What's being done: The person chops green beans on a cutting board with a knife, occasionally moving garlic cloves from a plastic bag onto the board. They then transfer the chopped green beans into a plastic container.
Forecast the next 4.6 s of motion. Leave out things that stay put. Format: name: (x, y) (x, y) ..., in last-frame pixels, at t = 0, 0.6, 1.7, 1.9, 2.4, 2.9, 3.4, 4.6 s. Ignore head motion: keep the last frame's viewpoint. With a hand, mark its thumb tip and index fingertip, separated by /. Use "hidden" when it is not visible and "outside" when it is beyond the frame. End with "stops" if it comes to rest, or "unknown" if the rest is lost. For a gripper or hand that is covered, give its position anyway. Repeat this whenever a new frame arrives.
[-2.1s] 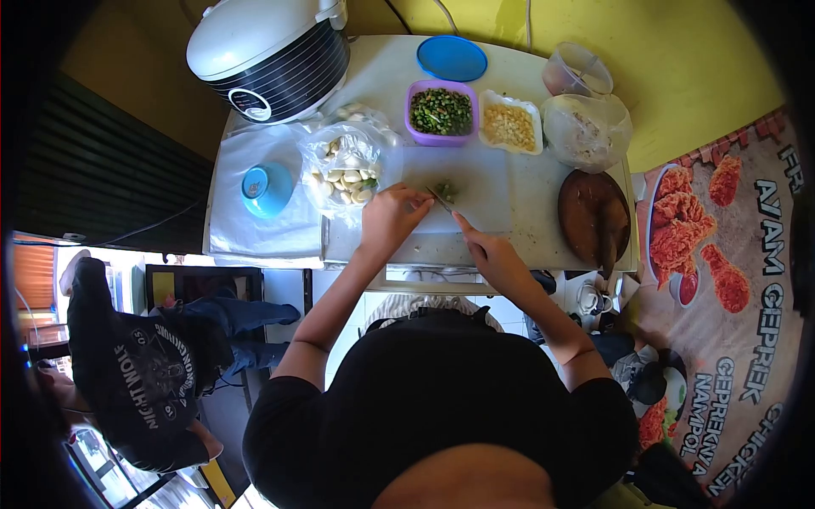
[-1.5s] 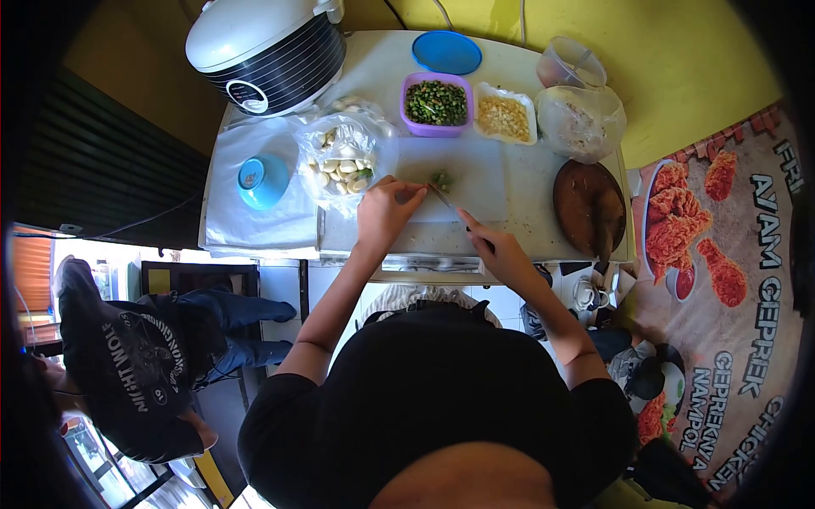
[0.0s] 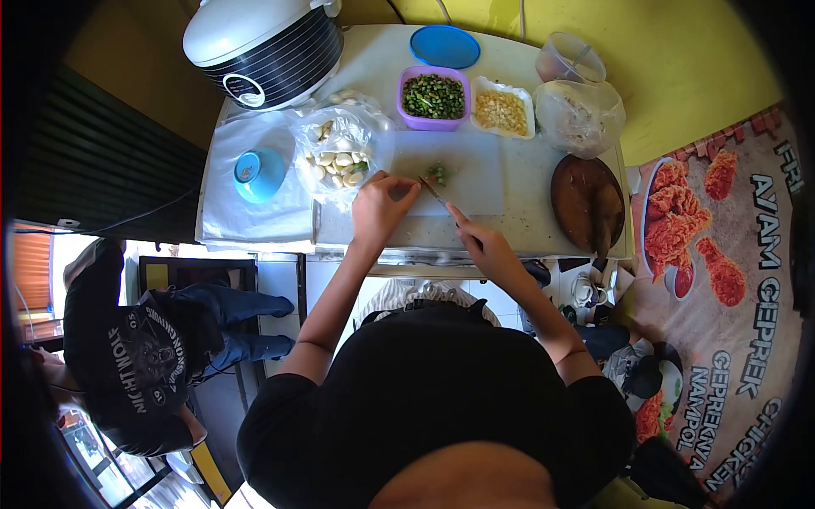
small black-handled knife: (444, 202) (472, 188) (452, 194) (448, 196) (443, 197) (434, 190) (453, 199) (429, 192)
small green bean piece: hidden hidden (380, 176) (412, 190) stops
left hand: (416, 189)/(411, 186) (419, 177)/(420, 166) (374, 184)/(374, 171) (406, 197)/(406, 188) (415, 190)/(412, 185) stops
right hand: (460, 236)/(450, 202) (477, 217)/(474, 185) (460, 218)/(452, 188) (458, 223)/(450, 189) (457, 227)/(447, 194) (448, 223)/(436, 192) (462, 228)/(452, 195) (447, 226)/(433, 194)

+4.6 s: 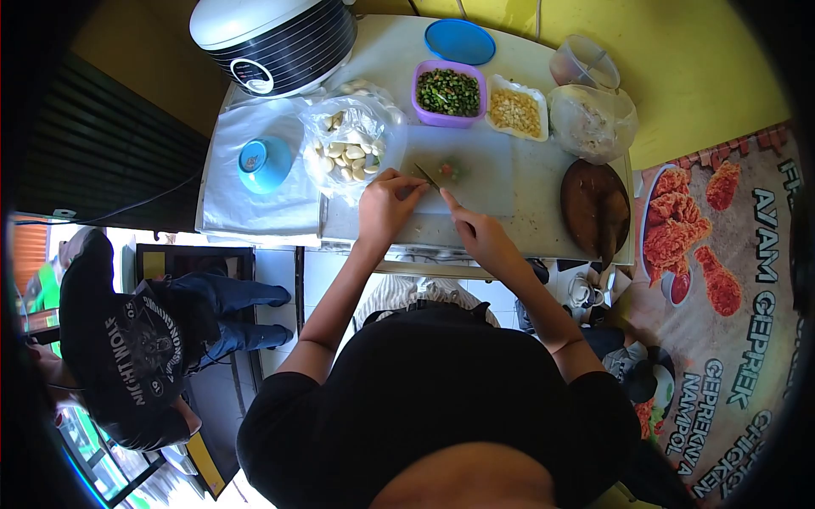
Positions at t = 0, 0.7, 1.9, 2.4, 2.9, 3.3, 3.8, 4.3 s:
small black-handled knife: (441, 190) (475, 186) (428, 191) (443, 212) (468, 197) (467, 197) (455, 192) (458, 193)
small green bean piece: hidden hidden hidden hidden (396, 157) (438, 179) stops
left hand: (423, 189)/(421, 182) (435, 183)/(429, 174) (371, 159)/(368, 156) (376, 164)/(370, 161) (387, 167)/(383, 161) (435, 185)/(428, 182) stops
right hand: (457, 225)/(445, 192) (477, 212)/(477, 179) (433, 210)/(423, 179) (457, 238)/(448, 210) (471, 218)/(468, 188) (472, 223)/(469, 190) (463, 227)/(457, 192) (469, 218)/(463, 185)

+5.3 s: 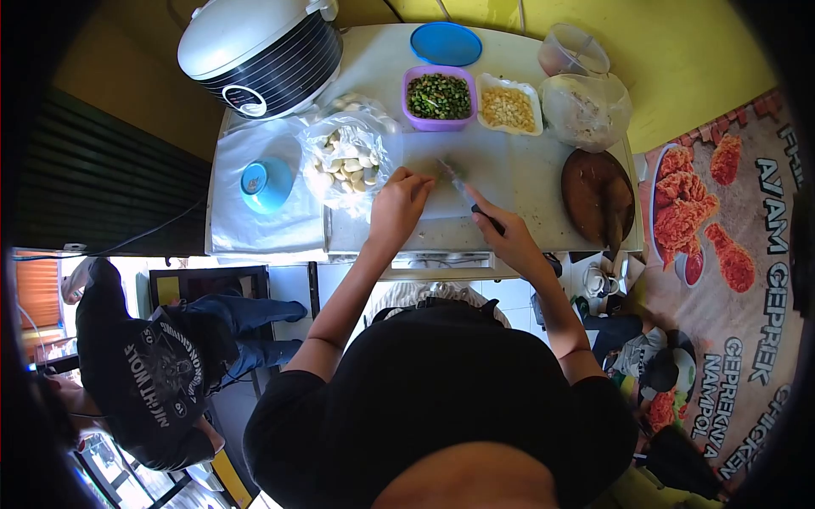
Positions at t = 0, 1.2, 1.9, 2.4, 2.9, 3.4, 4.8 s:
small black-handled knife: (469, 193) (450, 207) (456, 202) (461, 195) (456, 200) (454, 199) (448, 203)
left hand: (431, 188)/(430, 180) (377, 171)/(369, 165) (375, 170)/(370, 162) (430, 189)/(425, 178) (424, 190)/(419, 182) stops
right hand: (475, 220)/(469, 186) (462, 230)/(448, 198) (469, 225)/(455, 197) (472, 219)/(461, 190) (470, 225)/(457, 192) (469, 228)/(455, 194) (463, 231)/(448, 198)

